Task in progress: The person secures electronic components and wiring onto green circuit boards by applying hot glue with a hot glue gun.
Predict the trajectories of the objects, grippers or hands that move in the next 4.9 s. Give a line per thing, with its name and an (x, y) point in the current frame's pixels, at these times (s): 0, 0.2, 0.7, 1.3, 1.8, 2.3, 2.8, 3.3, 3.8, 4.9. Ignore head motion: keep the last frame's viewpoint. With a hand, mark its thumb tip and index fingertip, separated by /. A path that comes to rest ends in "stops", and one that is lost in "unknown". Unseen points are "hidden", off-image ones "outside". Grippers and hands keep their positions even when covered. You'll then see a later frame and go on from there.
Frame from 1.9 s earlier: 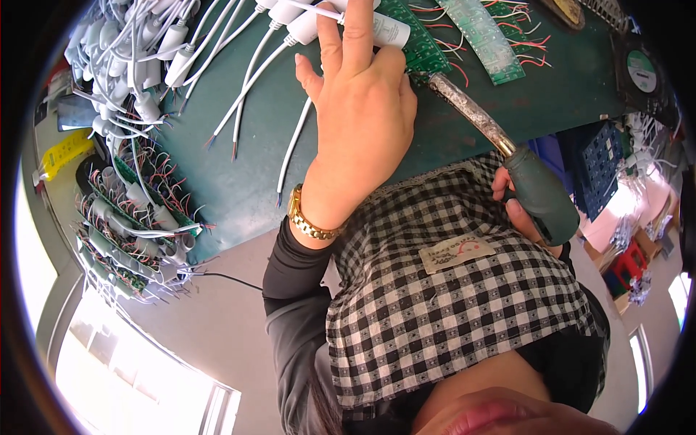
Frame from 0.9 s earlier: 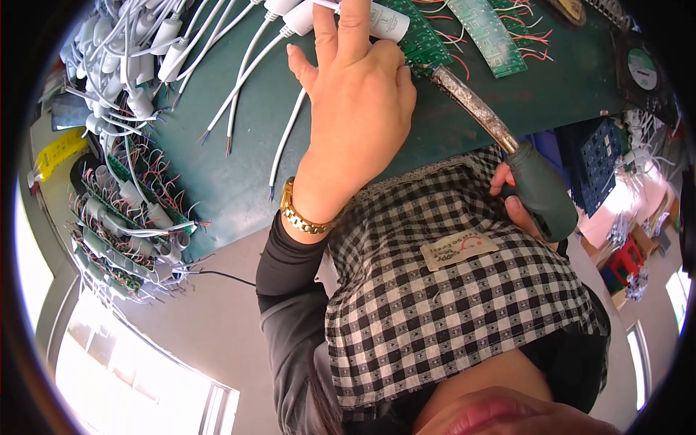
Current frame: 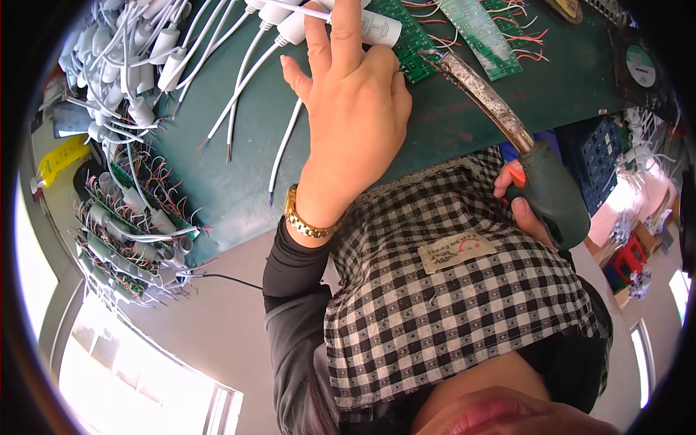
dark green soldering gun with orange trigger: (542, 176) (539, 173) (550, 172) (579, 139) (584, 125) (580, 64) (577, 88) (598, 108) (642, 117) (609, 98)
green circuit board strip with attached white sockets: (402, 35) (402, 35) (402, 35) (402, 35) (310, 30) hidden (86, 299) (104, 253) stops
green circuit board strip with red and white wires: (478, 33) (478, 33) (478, 33) (478, 33) (478, 33) (478, 33) (478, 33) (478, 33) (416, 4) (350, 79)
left hand: (391, 72)/(380, 72) (388, 76)/(380, 74) (383, 78)/(380, 76) (395, 15)/outside (307, 48)/(311, 46) unknown
right hand: (515, 202)/(506, 157) (512, 197)/(502, 160) (519, 196)/(513, 173) (547, 165)/(546, 121) (556, 151)/(548, 108) (566, 71)/(540, 27) (546, 90)/(531, 51) (574, 107)/(568, 65) (617, 128)/(614, 85) (580, 113)/(571, 68)

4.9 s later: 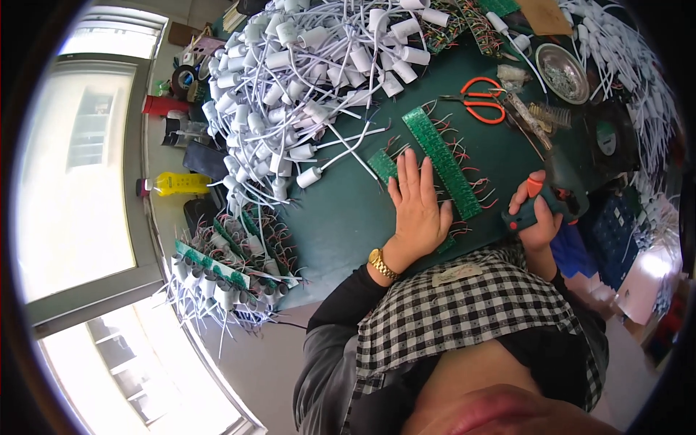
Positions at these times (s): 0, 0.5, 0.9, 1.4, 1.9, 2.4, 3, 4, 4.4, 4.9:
dark green soldering gun with orange trigger: (560, 179) (566, 187) (551, 177) (534, 177) (517, 179) (519, 176) (536, 166) (512, 159) (510, 155) (517, 149)
green circuit board strip with red and white wires: (411, 200) (441, 180) stops
white socket with cable: hidden hidden (298, 41) (322, 48) (318, 58) (213, 143) (385, 168) (390, 167) (373, 168) (382, 167)
left hand: (440, 204)/(425, 159) (287, 39)/(262, 33) (306, 39)/(294, 42) (328, 52)/(315, 48) (327, 70)/(316, 48) (221, 143)/(214, 133) (401, 170)/(400, 167) (402, 173)/(407, 167) (383, 163)/(384, 158) (394, 162)/(391, 158)
right hand: (539, 199)/(533, 172) (544, 207)/(542, 181) (534, 201)/(531, 177) (519, 200)/(513, 176) (499, 197)/(497, 181) (503, 195)/(499, 179) (522, 189)/(514, 168) (499, 188)/(492, 167) (498, 189)/(488, 169) (506, 182)/(497, 158)

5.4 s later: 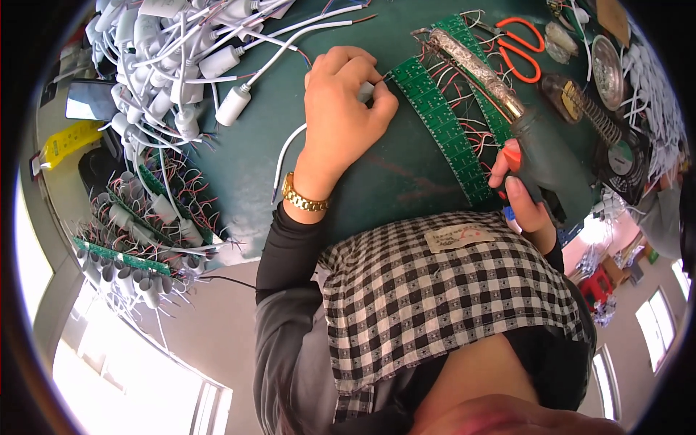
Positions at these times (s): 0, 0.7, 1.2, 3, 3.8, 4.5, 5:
dark green soldering gun with orange trigger: (539, 150) (517, 159) (516, 155) (545, 145) (510, 154) (530, 159) (540, 153)
right hand: (502, 177)/(500, 158) (494, 185)/(490, 175) (493, 185)/(489, 173) (518, 180)/(515, 143) (490, 184)/(485, 166) (496, 184)/(494, 174) (505, 188)/(506, 156)

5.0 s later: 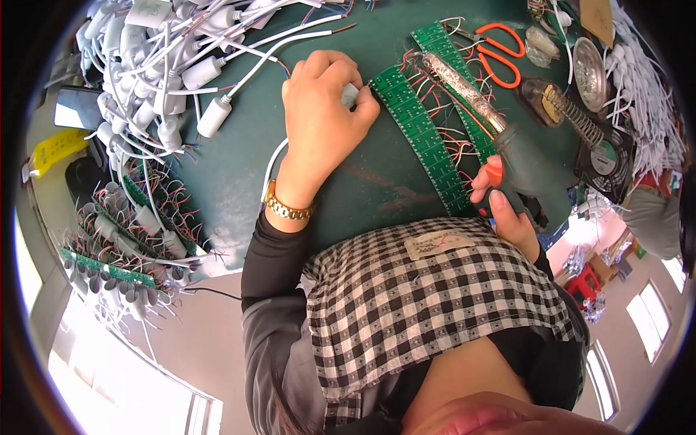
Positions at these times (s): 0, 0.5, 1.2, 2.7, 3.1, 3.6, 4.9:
dark green soldering gun with orange trigger: (522, 160) (528, 167) (521, 179) (504, 163) (505, 172) (490, 171) (514, 176)
white socket with cable: (214, 116) (214, 116) (74, 244) (364, 118) (363, 116) (365, 113) (367, 111)
left hand: (358, 90)/(355, 86) (300, 94)/(272, 72) (78, 291)/(62, 240) (374, 107)/(374, 101) (373, 109)/(370, 105) (376, 108)/(371, 104) (376, 103)/(371, 100)
right hand: (487, 195)/(487, 164) (501, 194)/(497, 166) (496, 202)/(498, 175) (477, 195)/(473, 185) (476, 204)/(475, 194) (473, 202)/(472, 194) (481, 204)/(479, 180)

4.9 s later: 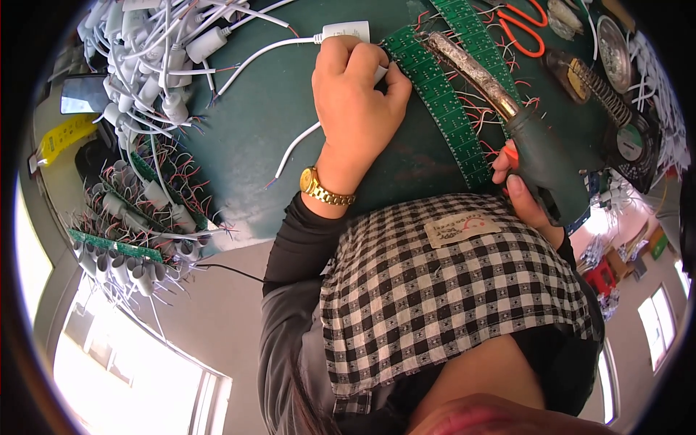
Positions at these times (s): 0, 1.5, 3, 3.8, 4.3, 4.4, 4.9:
dark green soldering gun with orange trigger: (538, 149) (516, 148) (533, 147) (512, 144) (530, 150) (537, 146) (519, 142)
right hand: (503, 178)/(501, 151) (496, 177)/(494, 165) (501, 174)/(500, 159) (492, 176)/(490, 155) (495, 178)/(493, 158) (500, 176)/(497, 161) (495, 172)/(491, 155)

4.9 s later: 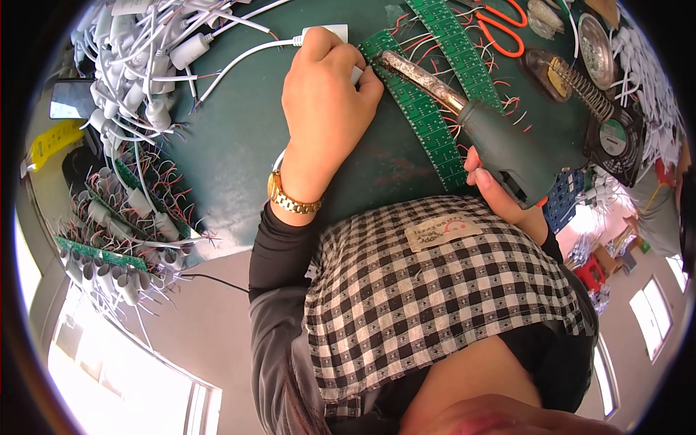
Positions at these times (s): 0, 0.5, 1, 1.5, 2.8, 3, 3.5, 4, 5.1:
dark green soldering gun with orange trigger: (498, 141) (497, 142) (517, 147) (532, 158) (541, 158) (558, 160) (554, 153) (548, 153) (552, 123)
left hand: (363, 70)/(356, 67) (363, 70)/(356, 69) (364, 69)/(355, 68) (362, 69)/(355, 68) (356, 67)/(351, 63) (296, 4)/outside unknown
right hand: (474, 172)/(471, 156) (470, 173)/(468, 161) (486, 178)/(482, 165) (500, 190)/(495, 149) (521, 189)/(509, 148) (537, 185)/(526, 145) (536, 180)/(523, 143) (531, 184)/(514, 145) (542, 167)/(509, 116)

